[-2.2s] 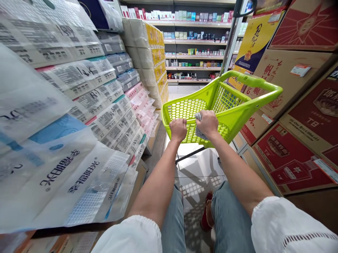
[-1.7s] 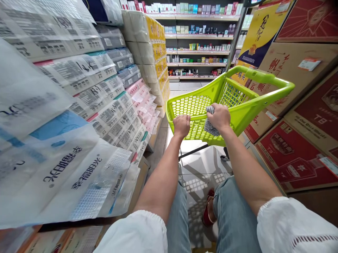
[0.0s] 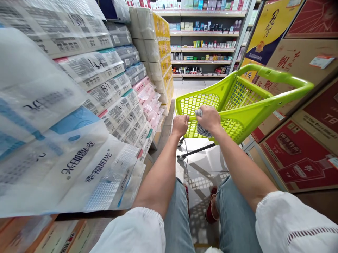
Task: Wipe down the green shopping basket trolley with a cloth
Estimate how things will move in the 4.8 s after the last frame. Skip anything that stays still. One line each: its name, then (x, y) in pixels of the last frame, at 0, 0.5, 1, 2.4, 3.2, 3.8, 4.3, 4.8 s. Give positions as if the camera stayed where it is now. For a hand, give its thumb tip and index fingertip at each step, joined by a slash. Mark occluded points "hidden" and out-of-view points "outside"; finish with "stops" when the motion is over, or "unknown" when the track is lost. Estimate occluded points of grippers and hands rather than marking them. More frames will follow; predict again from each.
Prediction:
green shopping basket trolley: (224, 108) (223, 107) (224, 108) (222, 107) (217, 105) stops
striped cloth: (202, 123) (193, 125) (193, 125) (205, 123) (209, 120) (222, 116) (222, 116) (218, 117)
left hand: (188, 117)/(189, 122) (188, 118)/(189, 122) (189, 119)/(189, 122) (192, 114)/(192, 119) (190, 113)/(191, 118) (204, 111)/(203, 116) (204, 111)/(203, 116) (199, 111)/(198, 117)
right hand: (199, 115)/(201, 112) (191, 118)/(192, 114) (189, 119)/(191, 115) (203, 116)/(204, 111) (208, 113)/(209, 108) (222, 108)/(224, 104) (222, 109)/(223, 104) (216, 110)/(217, 106)

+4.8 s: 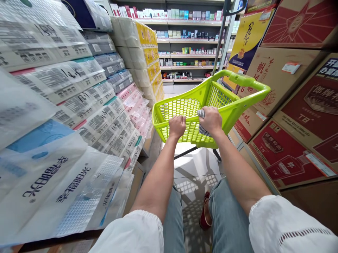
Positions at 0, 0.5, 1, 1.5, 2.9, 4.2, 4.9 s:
green shopping basket trolley: (200, 112) (198, 112) (198, 111) (196, 111) (188, 115) (187, 114) (184, 112)
striped cloth: (203, 122) (200, 124) (200, 122) (197, 121) (210, 113) (222, 109) (220, 109)
left hand: (184, 117)/(184, 123) (193, 117)/(194, 122) (193, 117)/(194, 121) (191, 117)/(192, 122) (193, 112)/(193, 119) (204, 106)/(203, 113) (200, 103)/(199, 111)
right hand: (200, 116)/(201, 112) (199, 118)/(200, 114) (196, 120)/(196, 114) (195, 119)/(195, 114) (208, 111)/(209, 105) (222, 103)/(225, 96) (220, 105)/(221, 97)

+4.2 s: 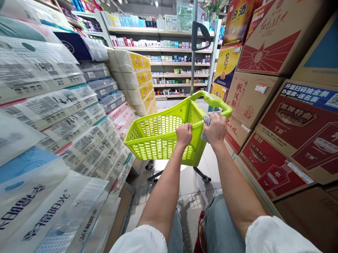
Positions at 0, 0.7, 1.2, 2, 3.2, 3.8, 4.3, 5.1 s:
green shopping basket trolley: (175, 132) (172, 131) (172, 131) (173, 131) (160, 133) (160, 132) (162, 131) (179, 130)
striped cloth: (206, 127) (204, 127) (214, 122) (201, 122) (216, 129) (215, 125) (216, 124) (196, 137)
left hand: (191, 125)/(191, 130) (186, 122)/(186, 129) (195, 119)/(195, 126) (192, 119)/(194, 125) (195, 118)/(195, 127) (194, 119)/(194, 128) (191, 120)/(191, 130) (183, 116)/(181, 122)
right hand: (206, 122)/(208, 116) (203, 123)/(204, 116) (214, 119)/(215, 111) (200, 125)/(199, 119) (211, 118)/(205, 115) (212, 117)/(206, 112) (211, 117)/(203, 112) (186, 126)/(183, 121)

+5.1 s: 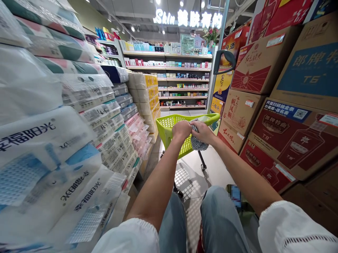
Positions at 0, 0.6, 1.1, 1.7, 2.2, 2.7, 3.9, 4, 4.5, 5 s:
left hand: (188, 124)/(186, 128) (186, 125)/(183, 130) (185, 126)/(182, 131) (182, 126)/(181, 132) (175, 126)/(173, 133) (181, 122)/(179, 127) (176, 121)/(174, 128) (176, 121)/(174, 128) (188, 121)/(185, 125) (187, 121)/(186, 124)
right hand: (191, 131)/(188, 127) (188, 126)/(187, 124) (185, 126)/(186, 125) (188, 124)/(189, 122) (188, 128)/(189, 120) (193, 123)/(192, 120) (195, 123)/(194, 119) (196, 123)/(195, 119) (195, 127)/(193, 123) (190, 127)/(189, 123)

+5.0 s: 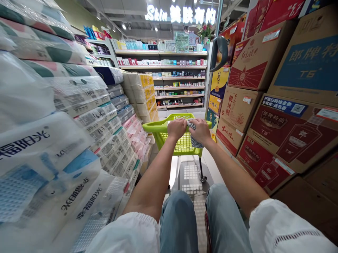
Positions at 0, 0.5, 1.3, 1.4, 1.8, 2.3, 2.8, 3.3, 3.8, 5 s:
green shopping basket trolley: (181, 135) (180, 135) (179, 135) (178, 138) (180, 139) (182, 137) (182, 137) (183, 137) (190, 138) (201, 138)
striped cloth: (195, 136) (193, 136) (199, 138) (199, 139) (203, 137) (198, 140) (198, 140) (194, 140) (184, 140) (182, 121)
left hand: (187, 120)/(186, 124) (187, 120)/(186, 124) (180, 121)/(180, 124) (186, 122)/(185, 126) (189, 124)/(187, 131) (187, 124)/(186, 132) (186, 125)/(185, 133) (178, 126)/(176, 134) (181, 124)/(178, 131) (177, 98)/(179, 103)
right hand: (190, 127)/(189, 122) (190, 129)/(189, 124) (194, 128)/(192, 125) (192, 128)/(190, 125) (200, 127)/(196, 125) (197, 129)/(192, 126) (195, 131)/(191, 128) (192, 131)/(189, 127) (181, 140)/(180, 135) (179, 110)/(179, 107)

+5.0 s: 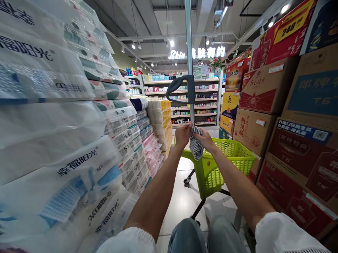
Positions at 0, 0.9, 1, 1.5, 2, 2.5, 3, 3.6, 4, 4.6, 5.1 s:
striped cloth: (196, 143) (198, 149) (197, 143) (194, 142) (196, 136) (193, 132) (194, 127) (195, 140) (197, 156) (200, 161) (202, 164)
left hand: (192, 124)/(194, 128) (192, 116)/(193, 116) (192, 112)/(193, 114) (190, 110)/(189, 114) (190, 121)/(190, 126) (191, 127)/(192, 127) (191, 137)/(193, 140) (192, 147)/(192, 149) (191, 151)/(192, 153) (191, 153)/(193, 154) (192, 150)/(190, 154)
right hand: (193, 134)/(194, 131) (191, 139)/(193, 135) (191, 133)/(193, 129) (187, 132)/(190, 129) (189, 126)/(192, 123) (188, 119)/(190, 118) (189, 116)/(191, 114) (191, 132)/(193, 128) (194, 146)/(195, 143) (195, 152)/(196, 148) (202, 156)/(201, 151)

